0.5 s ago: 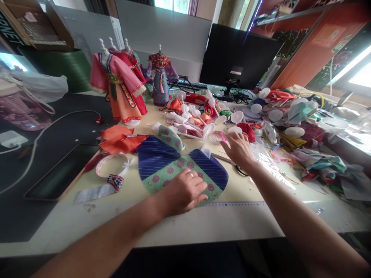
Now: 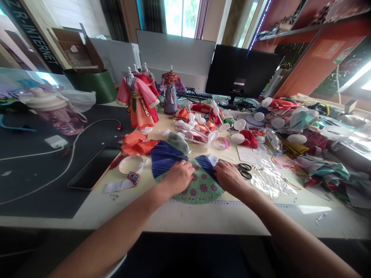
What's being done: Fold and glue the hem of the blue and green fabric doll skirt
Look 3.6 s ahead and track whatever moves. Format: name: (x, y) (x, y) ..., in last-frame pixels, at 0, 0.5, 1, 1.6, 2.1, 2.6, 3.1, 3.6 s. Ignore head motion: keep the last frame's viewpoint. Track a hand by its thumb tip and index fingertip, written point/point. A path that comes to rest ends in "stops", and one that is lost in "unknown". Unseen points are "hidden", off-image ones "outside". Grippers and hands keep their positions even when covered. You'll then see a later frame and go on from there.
blue and green fabric doll skirt: (187, 174) (174, 196) (178, 184) (184, 183) (190, 186) (187, 193) (184, 195) (183, 194)
left hand: (192, 175)/(192, 175) (165, 187)/(169, 193) (163, 170)/(169, 173) (176, 170)/(176, 158) (182, 160)/(182, 166) (176, 165)/(177, 159) (164, 170)/(169, 162) (183, 174)/(185, 172)
right hand: (216, 173)/(213, 174) (201, 171)/(195, 166) (201, 144)/(198, 144) (207, 177)/(204, 171) (229, 146)/(226, 146) (200, 186)/(200, 180) (207, 183)/(204, 180) (200, 187)/(198, 189)

